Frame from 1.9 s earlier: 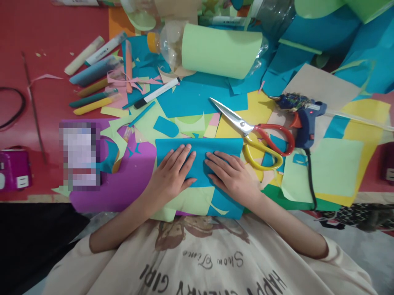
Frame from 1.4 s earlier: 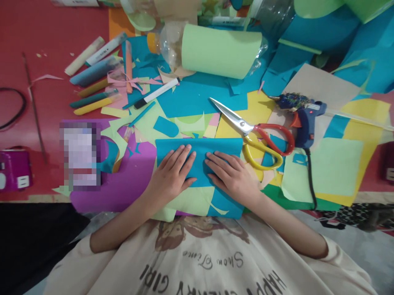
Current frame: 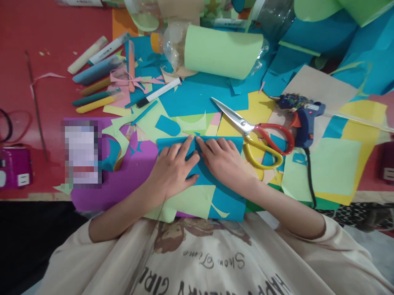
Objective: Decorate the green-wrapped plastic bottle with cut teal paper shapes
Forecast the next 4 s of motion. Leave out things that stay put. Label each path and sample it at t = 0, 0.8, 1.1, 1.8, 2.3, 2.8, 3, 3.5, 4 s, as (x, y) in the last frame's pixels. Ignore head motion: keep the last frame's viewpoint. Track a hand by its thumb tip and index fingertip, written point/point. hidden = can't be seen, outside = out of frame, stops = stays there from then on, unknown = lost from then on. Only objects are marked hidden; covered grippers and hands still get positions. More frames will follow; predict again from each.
left hand: (193, 171)/(192, 160) (190, 166)/(193, 153) (187, 166)/(189, 151) (187, 164)/(183, 152) (179, 165)/(168, 152) (175, 162)/(168, 150) (172, 159)/(166, 149) (169, 158)/(164, 148) (195, 157)/(194, 141)
right hand: (203, 153)/(197, 138) (205, 156)/(204, 138) (206, 157)/(207, 137) (222, 154)/(225, 138) (226, 157)/(233, 136) (232, 158)/(239, 136) (233, 158)/(240, 136) (232, 158)/(239, 136) (240, 150)/(234, 144)

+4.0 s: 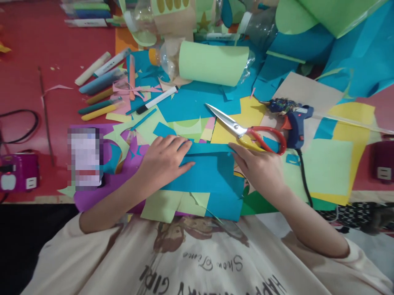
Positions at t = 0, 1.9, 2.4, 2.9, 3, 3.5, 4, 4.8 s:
teal paper sheet: (199, 170) (165, 64) (158, 64) (177, 68) (177, 68) (179, 71) (180, 71) (177, 72)
red and yellow scissors: (243, 133) (287, 150) (263, 161) (245, 161) (244, 159) (240, 160) stops
left hand: (191, 159)/(190, 144) (159, 114)/(160, 92) (164, 116)/(153, 104) (166, 116)/(161, 111) (168, 116)/(162, 113) (168, 118)/(168, 101) (170, 119)/(167, 104) (169, 120)/(166, 104)
right hand: (234, 152)/(229, 147) (279, 161)/(265, 150) (274, 177)/(248, 163) (247, 170)/(229, 166) (246, 169)/(228, 167) (244, 168)/(223, 167) (242, 167)/(223, 166) (236, 171)/(225, 167)

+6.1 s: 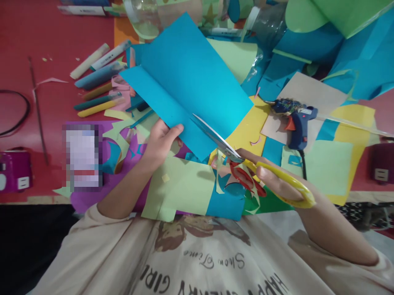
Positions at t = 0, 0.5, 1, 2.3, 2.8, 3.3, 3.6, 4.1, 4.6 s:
teal paper sheet: (190, 86) (188, 85) (185, 82) (203, 99) (207, 104) (208, 104) (207, 105) (208, 105) (210, 108)
red and yellow scissors: (243, 161) (238, 161) (237, 162) hidden hidden (238, 166) (238, 165) (239, 164) (245, 169)
left hand: (186, 124)/(177, 129) (187, 128)/(177, 128) (187, 128)/(180, 126) (198, 139)/(192, 125) (204, 145)/(201, 123) (204, 145)/(200, 122) (206, 147)/(202, 124) (205, 147)/(200, 126) (187, 129)/(181, 127)
right hand: (254, 170)/(219, 166) (251, 171)/(219, 167) (245, 175)/(221, 167) unknown

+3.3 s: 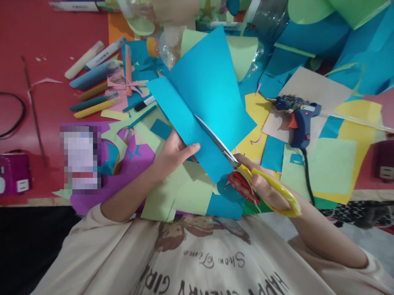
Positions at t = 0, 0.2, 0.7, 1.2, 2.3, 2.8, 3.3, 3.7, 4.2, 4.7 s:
teal paper sheet: (206, 103) (206, 103) (206, 104) (209, 107) (210, 111) (210, 113) (211, 113) (212, 114) (217, 120) (218, 120)
left hand: (203, 145)/(199, 121) (205, 147)/(201, 124) (204, 148)/(199, 126) (186, 129)/(179, 127) (194, 135)/(188, 129) (195, 134)/(187, 131) (192, 134)/(187, 117) (193, 136)/(189, 123) (201, 142)/(197, 118) (201, 142)/(196, 120)
right hand: (251, 178)/(229, 176) (249, 179)/(230, 173) (249, 180)/(229, 171) (251, 190)/(227, 169) (258, 182)/(228, 174) (253, 186)/(226, 172) (253, 186)/(228, 172) (260, 186)/(231, 179) (253, 180)/(226, 173) (247, 181)/(224, 171)

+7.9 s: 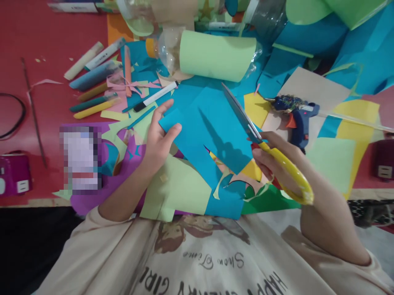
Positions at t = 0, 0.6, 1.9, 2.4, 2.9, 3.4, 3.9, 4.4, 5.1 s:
teal paper strip: (192, 149) (194, 149) (183, 120) (176, 122) (181, 122) (186, 122) (184, 133) (192, 143) (178, 115)
red and yellow scissors: (260, 143) (244, 139) stops
green-wrapped plastic bottle: (206, 53) (206, 53) (203, 56) (251, 121) (242, 144) (242, 143) (242, 143) (242, 144) (249, 89)
left hand: (181, 124)/(174, 103) (181, 121)/(173, 108) (179, 126)/(180, 102) (172, 122)/(172, 100) unknown
right hand: (247, 149)/(249, 146) (254, 144)/(255, 133) (225, 81)/(229, 44) (270, 137)/(279, 106) (268, 156)/(266, 132) (265, 157)/(267, 133) (265, 158)/(267, 134) (263, 157)/(265, 134) (259, 116)/(276, 79)

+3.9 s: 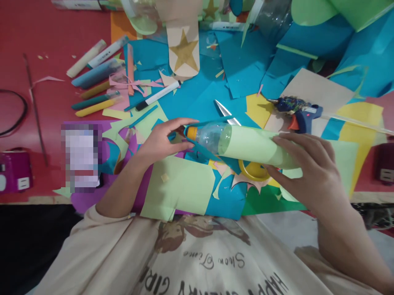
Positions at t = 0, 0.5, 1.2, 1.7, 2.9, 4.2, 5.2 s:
teal paper strip: (187, 133) (194, 143) (181, 114) hidden (208, 102) (207, 107) (208, 146)
green-wrapped plastic bottle: (245, 143) (245, 145) (253, 90) (223, 58) stops
left hand: (198, 148)/(198, 125) (198, 152)/(198, 127) (180, 122)/(172, 106) unknown
right hand: (267, 159)/(270, 136) (265, 159)/(269, 135) (262, 117)/(280, 80) (234, 86)/(240, 51) (210, 118)/(217, 127) (207, 126)/(218, 128) (226, 113)/(222, 125)

